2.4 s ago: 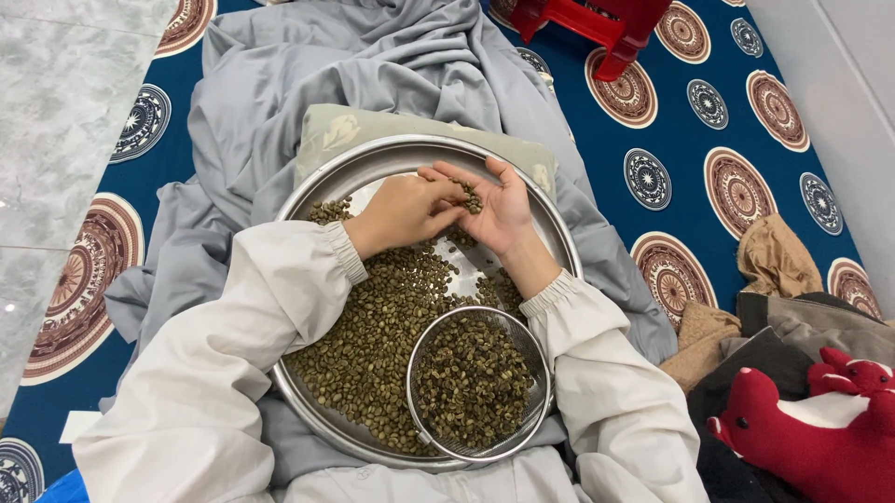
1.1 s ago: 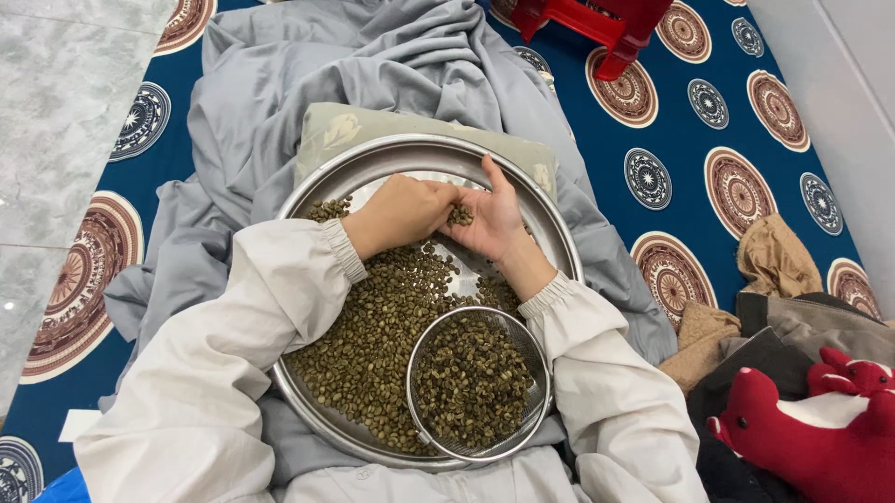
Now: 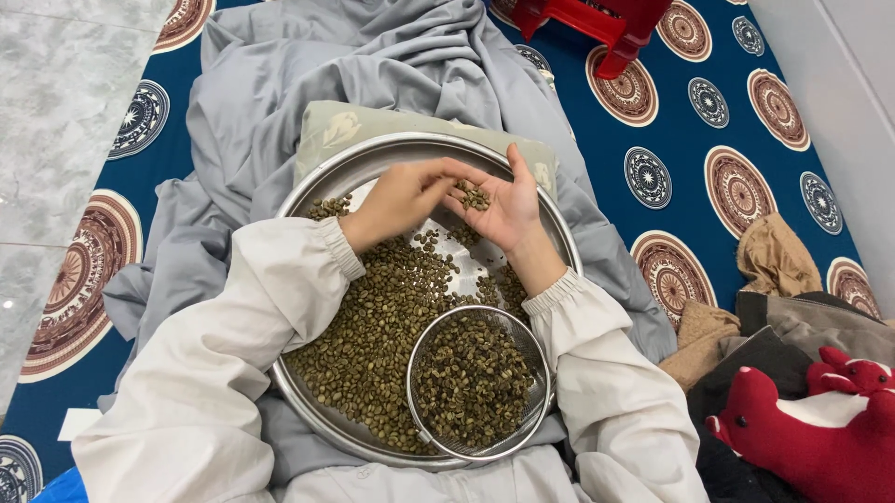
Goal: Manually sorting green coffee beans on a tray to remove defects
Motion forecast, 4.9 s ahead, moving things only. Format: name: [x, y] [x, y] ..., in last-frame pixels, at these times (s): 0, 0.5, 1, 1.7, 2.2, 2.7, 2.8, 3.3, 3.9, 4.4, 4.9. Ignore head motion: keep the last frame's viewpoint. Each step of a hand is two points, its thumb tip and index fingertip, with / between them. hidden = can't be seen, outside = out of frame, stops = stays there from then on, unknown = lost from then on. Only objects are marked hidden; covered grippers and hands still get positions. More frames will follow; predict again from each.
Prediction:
small handful of green coffee beans: [474, 197] [467, 206] [465, 212] stops
left hand: [449, 187]/[469, 179] [458, 199]/[460, 192] [453, 210]/[461, 205] [432, 160]/[439, 160] [452, 203]/[460, 194] [451, 210]/[448, 200] [455, 206]/[445, 195] [431, 176]/[440, 187] [453, 202]/[447, 199] [450, 199]/[443, 194] [461, 211]/[474, 202]
right hand: [518, 148]/[450, 164] [511, 146]/[435, 168] [500, 152]/[435, 174] [500, 148]/[433, 174] [510, 151]/[440, 171] [505, 157]/[439, 178] [505, 151]/[437, 178] [506, 147]/[431, 173] [508, 153]/[438, 174] [503, 150]/[438, 175] [503, 148]/[431, 173]

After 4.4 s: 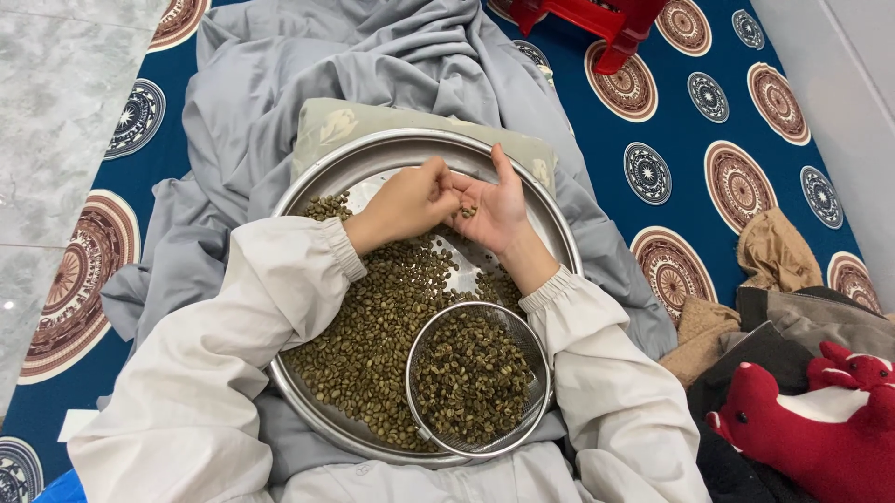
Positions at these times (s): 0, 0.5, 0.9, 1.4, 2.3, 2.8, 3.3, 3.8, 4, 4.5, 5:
small handful of green coffee beans: [466, 211] [465, 212] [460, 211] [459, 207] [459, 195] [459, 206] [459, 207] [462, 206] [464, 206] [453, 191] [453, 186]
left hand: [448, 198]/[442, 192] [459, 210]/[473, 201] [460, 217]/[457, 209] [441, 159]/[438, 174] [451, 212]/[453, 202] [448, 217]/[443, 204] [434, 212]/[433, 198] [434, 208]/[433, 188] [448, 193]/[432, 184] [415, 167]/[421, 171] [425, 169]/[441, 164]

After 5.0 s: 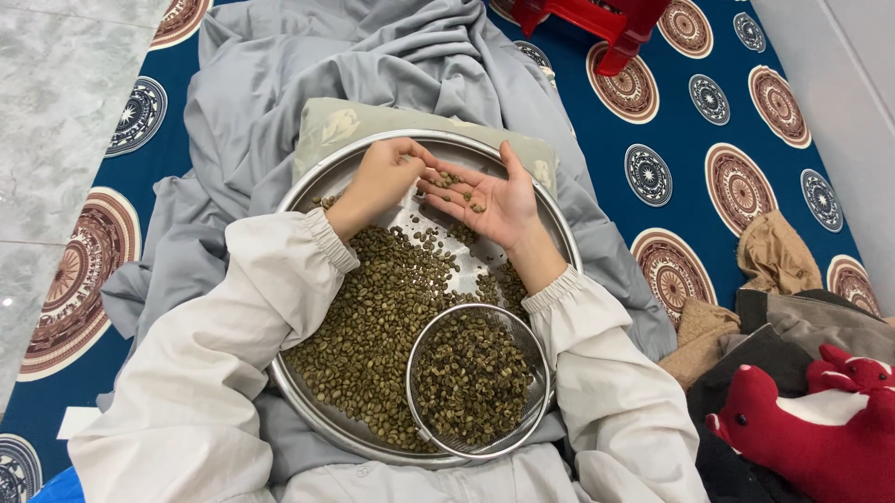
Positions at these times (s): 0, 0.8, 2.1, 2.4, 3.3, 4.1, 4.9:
small handful of green coffee beans: [453, 186] [482, 176] hidden hidden hidden hidden hidden
left hand: [426, 169]/[442, 165] [414, 191]/[416, 186] [402, 165]/[409, 170] [416, 163]/[426, 181] [421, 152]/[407, 179] [440, 178]/[422, 203] [414, 146]/[394, 170]
right hand: [508, 141]/[438, 165] [488, 144]/[467, 155] [444, 183]/[444, 179] [446, 179]/[448, 178] [440, 236]/[438, 233] [422, 212]/[422, 210] [415, 243]/[413, 240]

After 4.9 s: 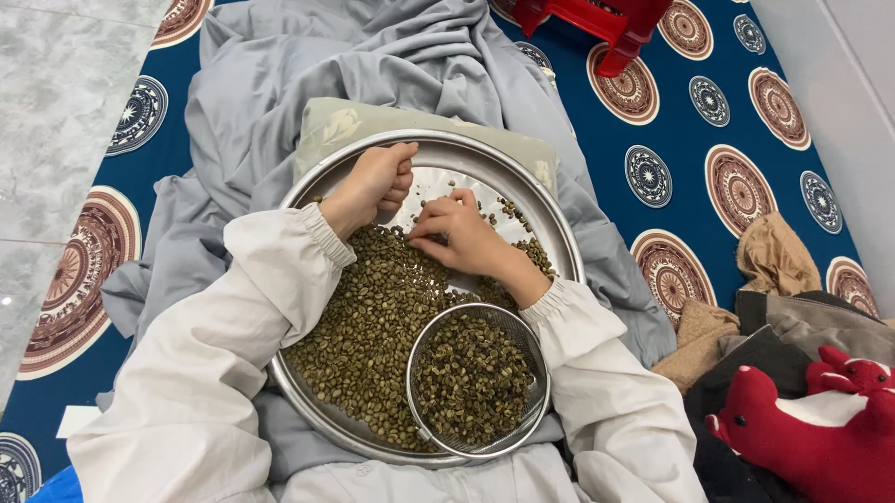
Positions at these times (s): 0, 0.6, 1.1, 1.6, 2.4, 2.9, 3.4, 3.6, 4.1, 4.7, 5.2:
left hand: [415, 145]/[395, 169] [415, 144]/[395, 166] [416, 144]/[397, 167] [418, 148]/[398, 170] [412, 146]/[398, 173] [413, 144]/[397, 170] [445, 173]/[431, 203] [436, 166]/[412, 189] [433, 161]/[410, 185] [432, 153]/[411, 181] [424, 151]/[428, 178]
right hand: [415, 243]/[413, 240] [414, 230]/[414, 225] [404, 229]/[397, 230] [418, 221]/[420, 226] [450, 207]/[447, 204] [434, 221]/[439, 221] [437, 196]/[431, 196] [485, 208]/[488, 214] [448, 235]/[461, 225] [431, 238]/[431, 233] [426, 212]/[418, 200]

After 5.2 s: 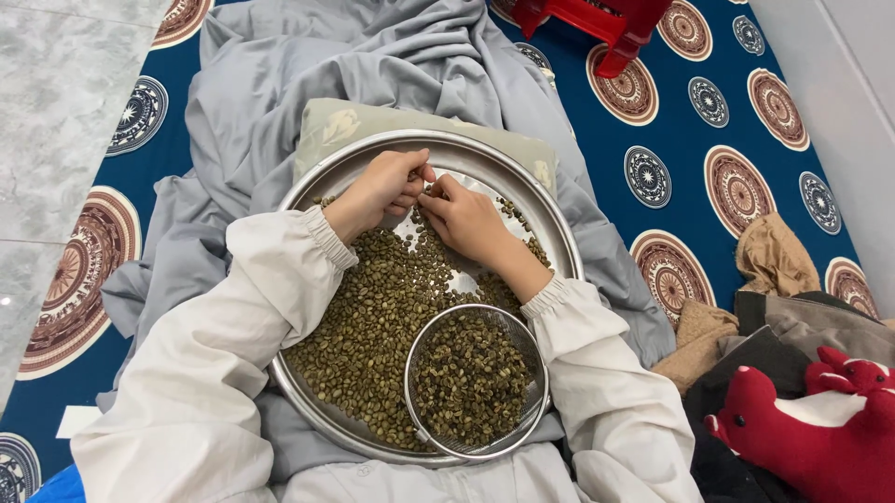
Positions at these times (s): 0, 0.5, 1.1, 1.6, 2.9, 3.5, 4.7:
left hand: [425, 152]/[430, 179] [426, 155]/[432, 184] [411, 140]/[421, 168] [410, 136]/[422, 165] [406, 138]/[403, 168] [407, 137]/[402, 167] [425, 154]/[424, 190]
right hand: [428, 213]/[420, 201] [419, 212]/[421, 210] [437, 178]/[433, 171] [425, 210]/[427, 209] [448, 211]/[441, 206] [429, 201]/[434, 201] [435, 183]/[425, 179]

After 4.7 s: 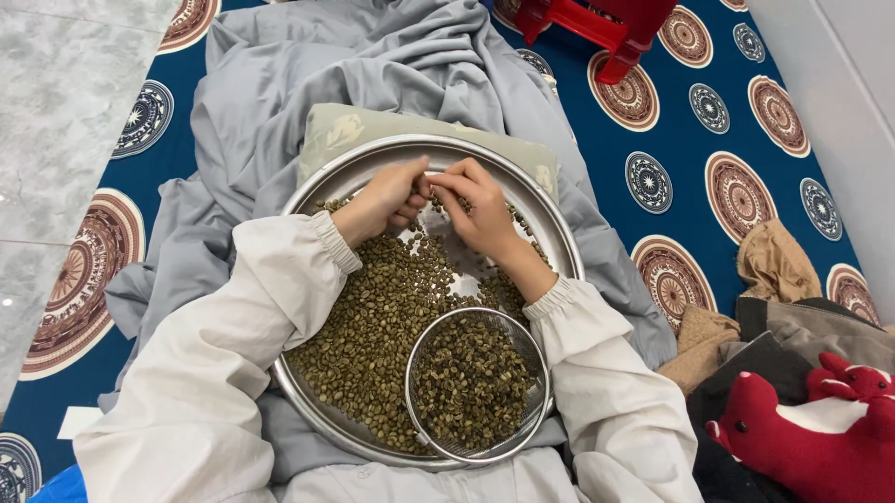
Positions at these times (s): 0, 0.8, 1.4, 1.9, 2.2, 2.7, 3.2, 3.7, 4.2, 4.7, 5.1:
left hand: [425, 157]/[424, 193] [415, 143]/[407, 174] [430, 157]/[421, 194] [406, 141]/[401, 172] [408, 143]/[402, 173] [406, 142]/[401, 173] [429, 158]/[417, 192] [412, 150]/[406, 178] [413, 149]/[408, 178] [430, 167]/[422, 202] [415, 152]/[405, 185]
right hand: [436, 186]/[425, 182] [416, 204]/[423, 208] [421, 199]/[418, 198] [432, 200]/[423, 193] [425, 222]/[422, 212] [421, 211]/[427, 217] [429, 188]/[426, 186] [417, 217]/[415, 211] [425, 210]/[423, 206] [420, 199]/[415, 193] [429, 222]/[429, 212]

